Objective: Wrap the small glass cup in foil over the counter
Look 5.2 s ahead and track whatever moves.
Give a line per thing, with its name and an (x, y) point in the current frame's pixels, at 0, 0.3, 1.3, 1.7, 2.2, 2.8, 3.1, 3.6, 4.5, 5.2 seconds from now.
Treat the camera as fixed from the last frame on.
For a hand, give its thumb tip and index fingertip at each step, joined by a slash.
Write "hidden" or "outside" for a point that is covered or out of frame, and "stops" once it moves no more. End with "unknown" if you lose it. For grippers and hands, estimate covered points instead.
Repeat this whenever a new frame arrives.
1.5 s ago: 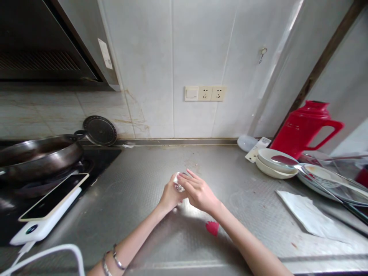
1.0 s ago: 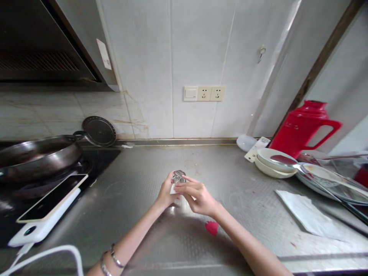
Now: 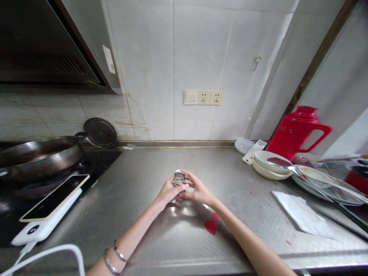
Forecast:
small faceted glass cup: (179, 179) (182, 178) (182, 182) (185, 186) (185, 189) (187, 187) (186, 188) stops
small white wipe: (178, 171) (183, 168) (187, 172) (192, 168) (184, 177) (191, 169) (188, 174) (180, 182) (183, 176) (181, 178)
left hand: (188, 184)/(186, 178) (189, 193)/(180, 169) (189, 197)/(182, 171) (193, 201)/(186, 176) (193, 201)/(187, 176) (194, 202)/(187, 177) (194, 202)/(187, 177) (193, 198)/(186, 175) (192, 197)/(185, 174) (192, 201)/(187, 178)
right hand: (181, 197)/(180, 172) (183, 189)/(184, 168) (189, 173)/(183, 176) (195, 170)/(197, 181) (191, 180)/(182, 179) (197, 172)/(192, 172) (192, 178)/(188, 182) (190, 189)/(179, 185) (192, 183)/(183, 178) (189, 183)/(180, 180)

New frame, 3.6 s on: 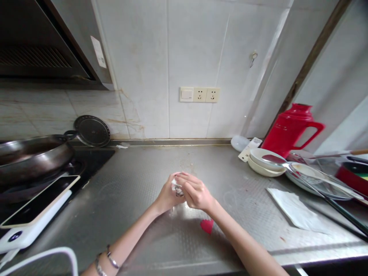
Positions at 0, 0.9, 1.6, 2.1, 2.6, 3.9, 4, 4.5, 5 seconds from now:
small faceted glass cup: (179, 190) (180, 187) (180, 189) (178, 191) (178, 183) (177, 181) (178, 182) (176, 183) (179, 184)
small white wipe: (175, 182) (178, 176) (176, 178) (174, 182) (184, 172) (188, 166) (182, 170) (173, 180) (185, 171)
left hand: (189, 198)/(181, 174) (188, 197)/(180, 173) (187, 201)/(183, 178) (187, 199)/(183, 176) (187, 195)/(178, 174) (186, 191)/(181, 177) (187, 192)/(182, 178) (186, 190)/(183, 179) (187, 194)/(183, 182)
right hand: (185, 189)/(173, 185) (187, 183)/(177, 178) (184, 183)/(175, 180) (184, 190)/(173, 184) (192, 177)/(184, 171) (192, 168)/(186, 166) (187, 173)/(181, 170) (183, 185)/(173, 183) (192, 174)/(185, 172)

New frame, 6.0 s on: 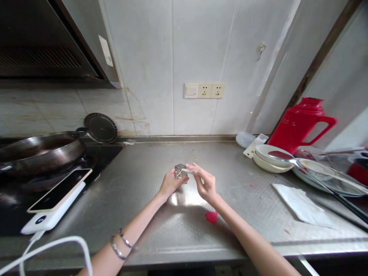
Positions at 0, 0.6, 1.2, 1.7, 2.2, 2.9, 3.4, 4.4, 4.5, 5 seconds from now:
small faceted glass cup: (180, 171) (181, 172) (183, 173) (182, 173) (186, 170) (183, 174) (184, 177) (185, 178) (185, 179) (182, 180)
small white wipe: (186, 171) (183, 170) (194, 162) (186, 163) (193, 165) (192, 167) (189, 167) (189, 165) (188, 168) (182, 170)
left hand: (190, 178)/(185, 172) (189, 177)/(187, 171) (188, 175)/(187, 173) (184, 171)/(188, 172) (192, 187)/(176, 159) (193, 187)/(184, 166) (194, 190)/(186, 167) (192, 191)/(187, 169) (192, 192)/(187, 168) (193, 189)/(188, 172)
right hand: (195, 174)/(187, 171) (192, 177)/(184, 171) (199, 163)/(192, 161) (180, 189)/(183, 162) (185, 174)/(184, 166) (194, 164)/(191, 172) (191, 167)/(186, 169) (195, 167)/(189, 164) (192, 169)/(186, 168) (188, 181)/(178, 175)

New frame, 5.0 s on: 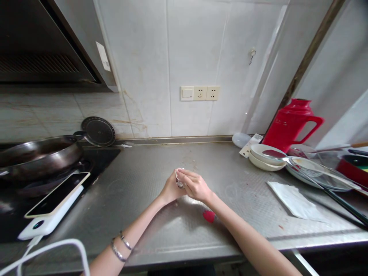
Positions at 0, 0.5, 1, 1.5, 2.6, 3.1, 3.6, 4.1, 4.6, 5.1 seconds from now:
small faceted glass cup: (180, 181) (180, 176) (180, 178) (175, 173) (178, 178) (179, 175) (178, 173) stops
small white wipe: (179, 171) (178, 175) (180, 168) (173, 179) (176, 173) (176, 175) (175, 178) (174, 176) (180, 173) (186, 171)
left hand: (190, 189)/(185, 173) (188, 186)/(181, 169) (191, 187)/(185, 173) (183, 180)/(179, 174) (186, 184)/(186, 174) (185, 182)/(183, 181) (184, 181)/(182, 179) (184, 180)/(180, 177) (187, 179)/(185, 175) (186, 178)/(183, 172)
right hand: (185, 181)/(175, 176) (189, 180)/(179, 177) (187, 173)/(180, 169) (181, 184)/(173, 179) (185, 181)/(175, 175) (186, 182)/(178, 176) (183, 183)/(173, 178) (184, 181)/(175, 176) (187, 180)/(179, 172) (192, 171)/(184, 169)

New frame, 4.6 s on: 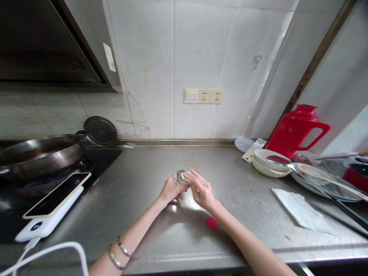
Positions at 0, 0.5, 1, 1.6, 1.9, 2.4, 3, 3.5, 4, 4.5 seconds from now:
small faceted glass cup: (181, 177) (180, 175) (182, 178) (185, 176) (184, 179) (183, 180) (186, 185) (185, 178) (187, 186) (183, 186)
small white wipe: (185, 177) (191, 175) (184, 169) (188, 166) (188, 169) (190, 173) (185, 173) (179, 186) (187, 174) (181, 180)
left hand: (191, 184)/(189, 180) (190, 182)/(186, 176) (189, 180)/(187, 178) (190, 190)/(181, 166) (190, 198)/(181, 165) (192, 193)/(183, 169) (193, 197)/(187, 174) (190, 193)/(185, 173) (194, 199)/(189, 177) (193, 195)/(188, 176)
right hand: (191, 184)/(183, 176) (197, 176)/(189, 174) (188, 185)/(184, 169) (183, 187)/(187, 166) (183, 186)/(183, 170) (192, 169)/(187, 173) (191, 178)/(184, 174) (190, 193)/(179, 188) (193, 177)/(188, 177) (190, 188)/(179, 185)

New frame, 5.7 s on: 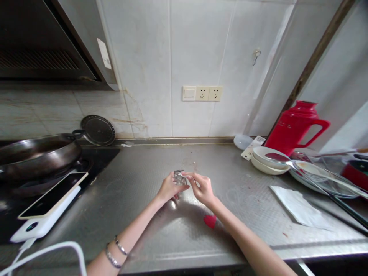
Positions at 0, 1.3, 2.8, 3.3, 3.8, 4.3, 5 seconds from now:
left hand: (189, 186)/(182, 176) (188, 186)/(183, 178) (190, 186)/(186, 180) (187, 181)/(187, 180) (188, 196)/(179, 165) (191, 196)/(183, 171) (189, 189)/(181, 171)
right hand: (190, 179)/(182, 176) (190, 176)/(183, 172) (192, 171)/(184, 169) (178, 195)/(178, 170) (179, 187)/(180, 169) (189, 171)/(186, 176) (191, 178)/(183, 174)

